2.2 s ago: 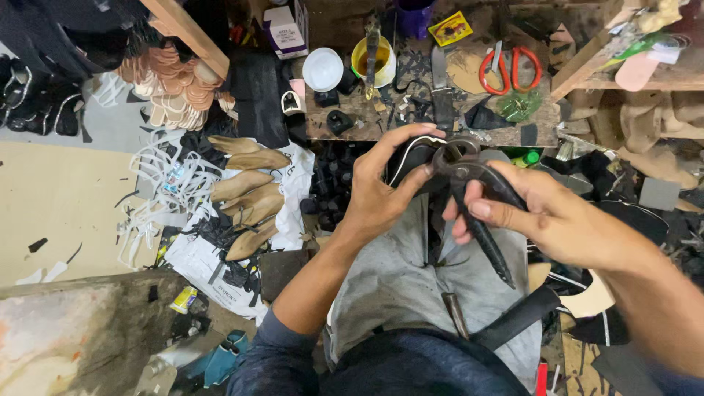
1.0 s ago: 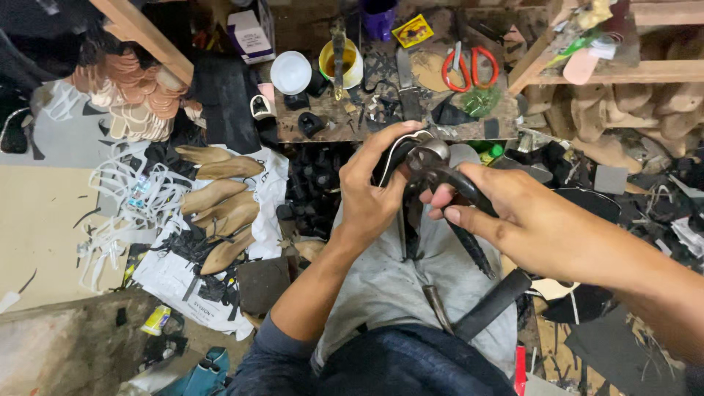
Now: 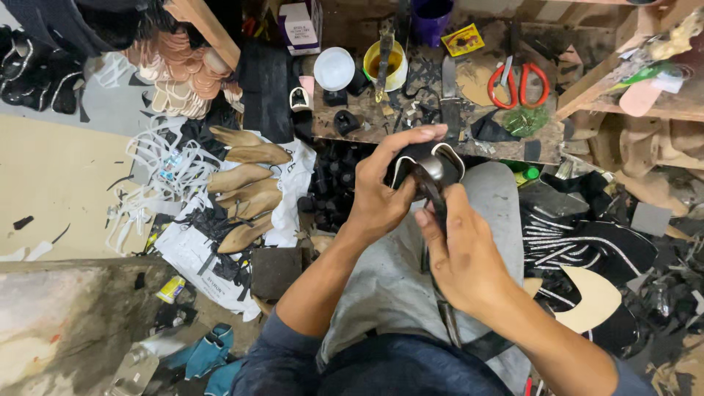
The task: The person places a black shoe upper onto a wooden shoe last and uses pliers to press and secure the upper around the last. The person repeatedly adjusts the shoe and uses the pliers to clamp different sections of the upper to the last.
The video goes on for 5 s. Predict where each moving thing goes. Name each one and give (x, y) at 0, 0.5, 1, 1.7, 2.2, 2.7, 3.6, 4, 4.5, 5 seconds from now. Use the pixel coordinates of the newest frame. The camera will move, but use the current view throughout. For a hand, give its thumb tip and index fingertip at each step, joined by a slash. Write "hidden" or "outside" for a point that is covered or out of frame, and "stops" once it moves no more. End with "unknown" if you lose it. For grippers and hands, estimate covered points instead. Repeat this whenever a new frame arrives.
black shoe upper on wooden last: (427, 174) (425, 187) (440, 186) (440, 252) (425, 205) (428, 173) (382, 158) (401, 169) (405, 174) (434, 309)
black metal pliers: (433, 196) (446, 235) (536, 258) (467, 222) (427, 347) stops
left hand: (427, 172)/(430, 134) (416, 174)/(443, 148) (426, 160)/(432, 99) (446, 229)/(450, 187) (397, 179)/(417, 153) (374, 153)/(453, 149) (325, 145)/(372, 127) (342, 152)/(385, 133) (341, 155)/(436, 145) (394, 274)/(439, 276)
right hand: (423, 217)/(439, 204) (430, 227)/(449, 218) (491, 240)/(494, 236) (460, 232)/(472, 236) (504, 269)/(473, 264) (433, 284)/(492, 226) (456, 268)/(455, 249) (409, 251)/(423, 214) (399, 265)/(446, 213) (471, 249)/(455, 239)

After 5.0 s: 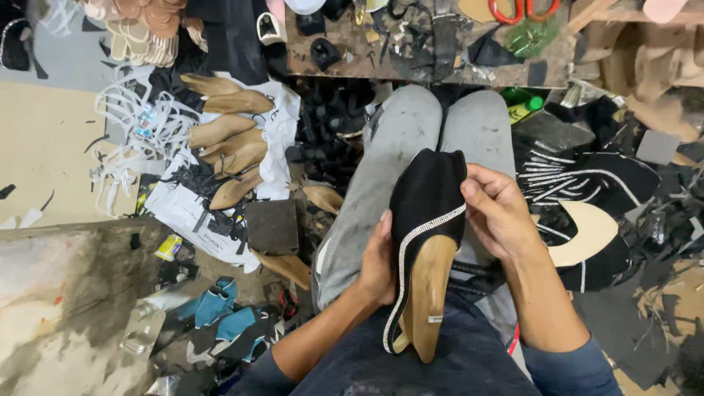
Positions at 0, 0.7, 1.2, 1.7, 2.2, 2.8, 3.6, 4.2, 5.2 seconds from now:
black shoe upper on wooden last: (427, 247) (425, 258) (414, 188) (450, 116) (436, 118) (440, 114) (434, 118) (431, 120) (437, 115)
black metal pliers: (473, 275) (473, 275) (473, 275) (470, 221) (512, 158) (506, 142) (500, 137) (430, 207) (410, 178)
left hand: (384, 215)/(432, 214) (388, 204)/(392, 205) (408, 199)/(414, 162) (472, 123)/(470, 82) (467, 127)/(480, 89) (474, 120)/(482, 85) (472, 136)/(493, 86) (389, 146)/(374, 124) (387, 155)/(393, 126)
right hand: (465, 183)/(448, 174) (467, 193)/(469, 197) (445, 204)/(443, 193) (446, 228)/(456, 218) (481, 190)/(470, 167) (474, 170)/(489, 167) (476, 146)/(472, 157) (420, 208)/(423, 204) (403, 189)/(414, 184)

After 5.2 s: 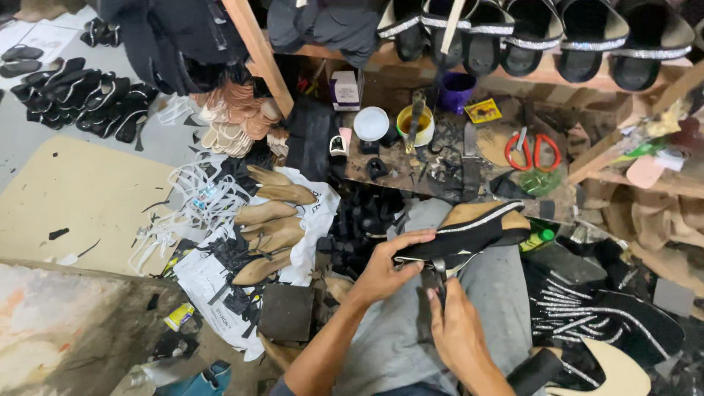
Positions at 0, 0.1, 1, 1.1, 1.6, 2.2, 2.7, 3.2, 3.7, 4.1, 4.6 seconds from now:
black shoe upper on wooden last: (468, 233) (464, 231) (470, 242) (470, 239) (480, 252) (432, 224) (408, 205) (452, 204) (494, 232) (480, 232) (483, 226)
black metal pliers: (441, 282) (441, 283) (454, 303) (459, 325) (428, 333) (428, 333) (428, 333) (426, 334) (525, 295) (499, 262) (505, 253)
left hand: (423, 259)/(431, 236) (425, 257)/(433, 234) (425, 270)/(432, 234) (427, 269)/(433, 232) (401, 277)/(428, 257) (387, 228)/(432, 223) (367, 221)/(429, 224) (438, 242)/(423, 181) (479, 250)/(482, 211) (471, 246)/(482, 213) (479, 238)/(482, 202)
right hand: (432, 292)/(442, 289) (430, 292)/(439, 288) (446, 302)/(453, 296) (438, 304)/(450, 294) (541, 253)/(553, 234) (442, 302)/(464, 292) (458, 320)/(460, 326) (422, 350)/(428, 327) (506, 319)/(510, 308) (509, 298)/(511, 277) (519, 281)/(522, 269)

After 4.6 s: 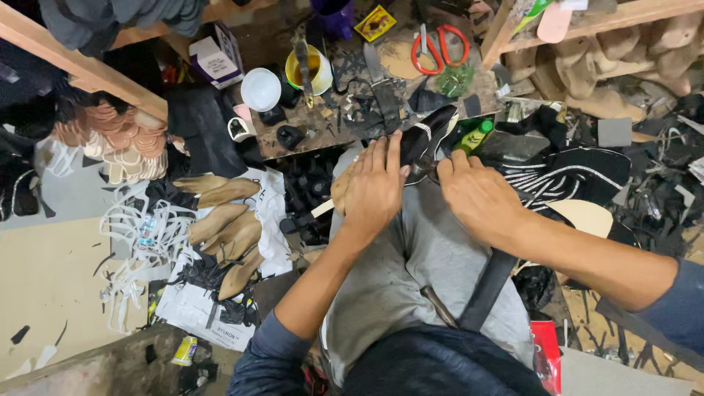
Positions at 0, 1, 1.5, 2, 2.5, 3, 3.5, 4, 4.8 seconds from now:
black metal pliers: (433, 174) (450, 160) (412, 309) (419, 305) (419, 305) (419, 305) (419, 305) (419, 305) hidden
cobbler's hammer with black handle: (482, 301) (482, 301) (482, 301) (524, 319) (492, 171) (477, 171) (440, 178) (479, 169) (444, 159)
left hand: (409, 166)/(397, 127) (422, 152)/(419, 121) (428, 147)/(417, 126) (426, 186)/(419, 135) (411, 184)/(420, 132) (410, 181)/(410, 125) (399, 182)/(398, 136) (390, 185)/(389, 140) (387, 175)/(392, 136)
right hand: (459, 192)/(458, 179) (456, 184)/(455, 169) (442, 310)/(433, 285) (544, 306)/(511, 288) (459, 188)/(463, 190) (456, 187)/(468, 161) (438, 199)/(447, 187) (460, 180)/(471, 157) (431, 196)/(444, 186)

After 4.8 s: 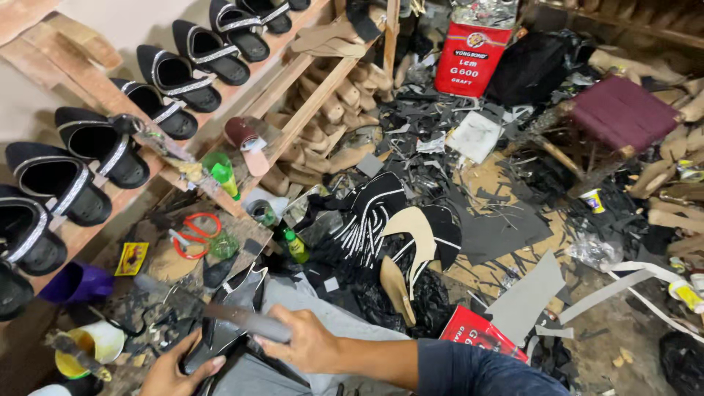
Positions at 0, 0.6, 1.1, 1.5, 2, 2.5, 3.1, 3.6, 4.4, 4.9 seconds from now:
black shoe upper on wooden last: (225, 319) (237, 338) (130, 356) (222, 354) (213, 356) (212, 351) (212, 349) (201, 354) (194, 364) (198, 359)
cobbler's hammer with black handle: (236, 319) (387, 373) (391, 348) (391, 348) (391, 348) (391, 348) (391, 348) hidden hidden hidden
left hand: (229, 355)/(211, 320) (246, 334)/(213, 299) (131, 369)/(87, 360) outside outside/(189, 375) outside/(205, 378) outside/(204, 376) (230, 394)/(195, 367) outside/(194, 374) (222, 388)/(194, 368)
right hand: (259, 347)/(263, 329) (350, 365)/(357, 351) outside outside outside (281, 389)/outside outside (262, 391)/(266, 379) (266, 386)/(273, 368) (273, 372)/(277, 355)

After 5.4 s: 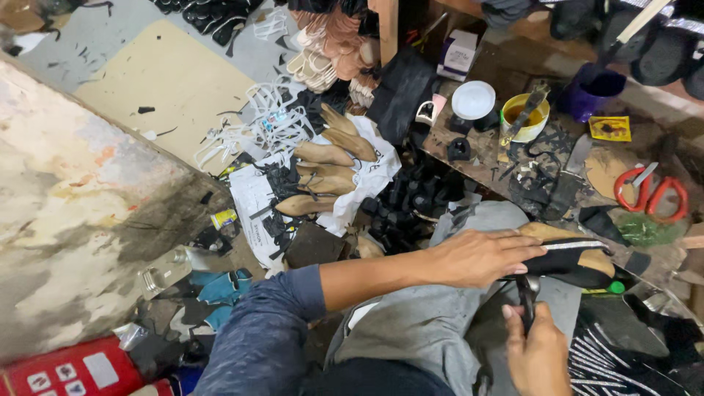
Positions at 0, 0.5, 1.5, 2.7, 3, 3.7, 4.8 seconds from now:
black shoe upper on wooden last: (556, 256) (558, 254) (554, 262) (562, 278) (553, 277) (552, 283) (514, 262)
black metal pliers: (527, 303) (528, 296) (465, 350) stops
cobbler's hammer with black handle: hidden hidden hidden (505, 314) (562, 325) outside hidden
left hand: (525, 274)/(546, 248) (532, 264)/(551, 238) (501, 270)/(518, 238) (500, 289)/(508, 269) (501, 287)/(508, 269) (501, 288)/(507, 273) (472, 199)/(525, 207)

